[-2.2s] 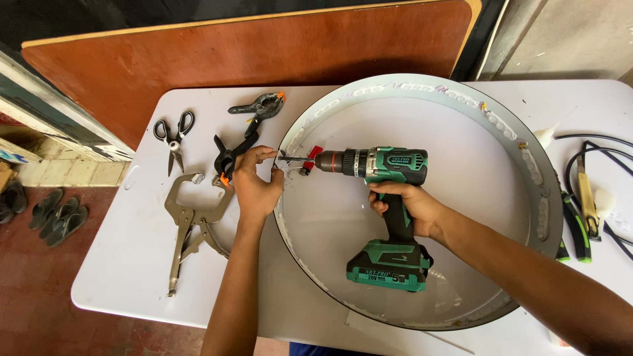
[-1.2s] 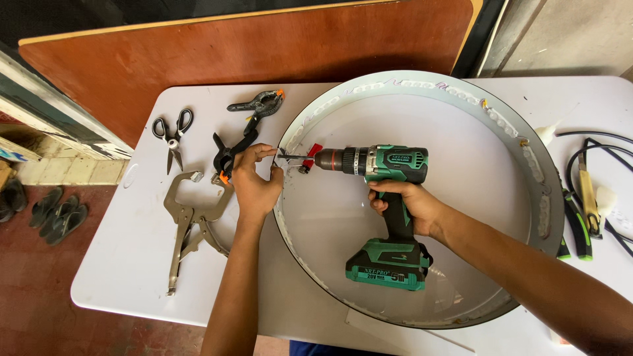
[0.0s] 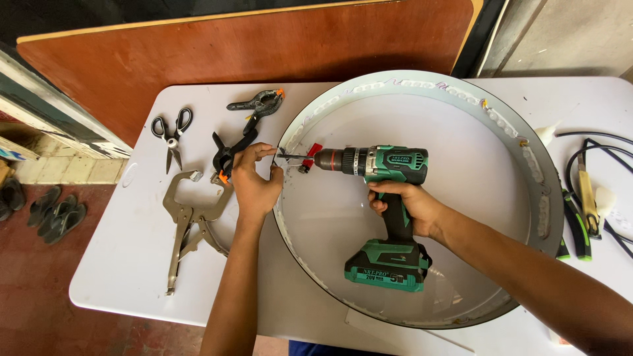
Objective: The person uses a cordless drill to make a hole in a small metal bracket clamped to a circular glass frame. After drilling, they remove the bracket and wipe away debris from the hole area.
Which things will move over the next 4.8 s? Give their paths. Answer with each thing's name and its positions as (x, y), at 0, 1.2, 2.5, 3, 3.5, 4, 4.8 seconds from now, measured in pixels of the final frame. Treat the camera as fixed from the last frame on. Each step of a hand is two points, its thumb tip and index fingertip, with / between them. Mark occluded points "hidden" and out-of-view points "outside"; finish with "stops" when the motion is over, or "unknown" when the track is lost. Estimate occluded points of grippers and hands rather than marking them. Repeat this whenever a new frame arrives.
left hand: (274, 168)/(272, 150) (274, 168)/(272, 149) (274, 168)/(272, 150) (274, 169)/(272, 150) (275, 168)/(273, 150) (274, 168)/(272, 149) (272, 169)/(262, 133)

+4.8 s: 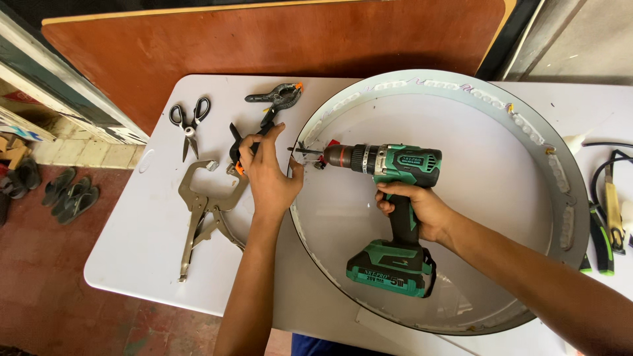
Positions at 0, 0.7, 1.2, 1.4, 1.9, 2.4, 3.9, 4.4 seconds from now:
green cordless drill: (401, 184) (410, 184) (410, 181) (411, 180) (431, 171) (460, 133) (221, 100) (202, 96)
left hand: (290, 164)/(284, 127) (291, 167)/(281, 131) (290, 168)/(284, 137) (291, 167)/(290, 147) (293, 167)/(293, 152) (290, 165)/(290, 153) (220, 133)/(232, 106) (207, 131)/(198, 111)
right hand: (379, 190)/(379, 186) (389, 187)/(390, 185) (391, 184)/(391, 182) (393, 186)/(391, 183) (406, 175)/(405, 172) (424, 150)/(429, 150) (215, 158)/(254, 93) (203, 138)/(227, 99)

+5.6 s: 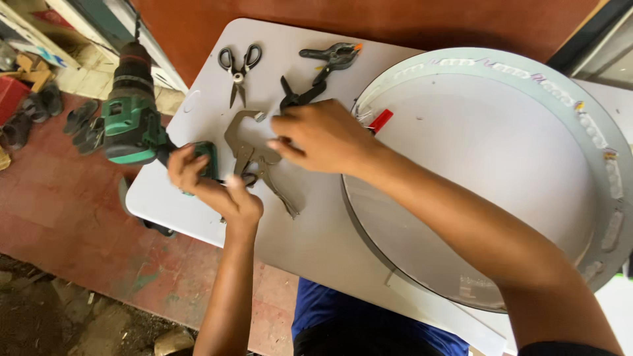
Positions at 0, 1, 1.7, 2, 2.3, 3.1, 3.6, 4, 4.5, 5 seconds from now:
thin white wire leads: (362, 116) (323, 142) (320, 146) (320, 145) (319, 146) (319, 149) (312, 141) (310, 142) stops
left hand: (236, 175)/(205, 159) (306, 138)/(310, 126) (320, 151)/(312, 133) (317, 156)/(310, 135) (316, 154)/(310, 135) (310, 160)/(308, 136) (311, 140)/(312, 136) stops
right hand: (277, 146)/(285, 139) (329, 142)/(321, 127) (324, 148)/(321, 137) (320, 146)/(318, 134) (318, 146)/(318, 141) (328, 155)/(329, 149) (319, 149)/(321, 146) (318, 162)/(322, 158) (322, 161)/(322, 163) (325, 167)/(331, 167)

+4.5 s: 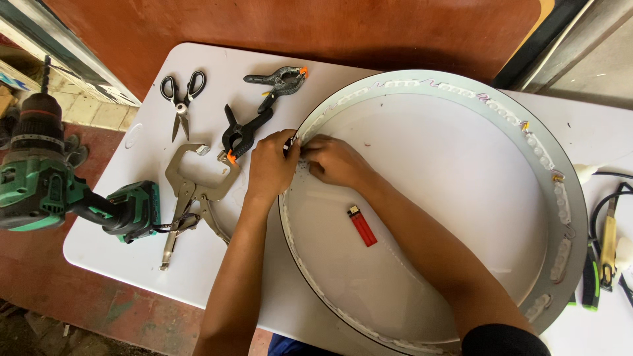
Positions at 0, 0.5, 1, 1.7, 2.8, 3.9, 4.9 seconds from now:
left hand: (296, 141)/(299, 134) (297, 140)/(301, 135) (298, 141)/(300, 136) (299, 141)/(300, 136) (299, 142)/(299, 135) (299, 144)/(299, 134) (296, 149)/(313, 137)
right hand: (309, 163)/(308, 165) (311, 169)/(317, 170) (310, 169)/(310, 165) (308, 172)/(312, 172) (308, 177)/(312, 180) (324, 156)/(311, 154) (319, 162)/(318, 166)

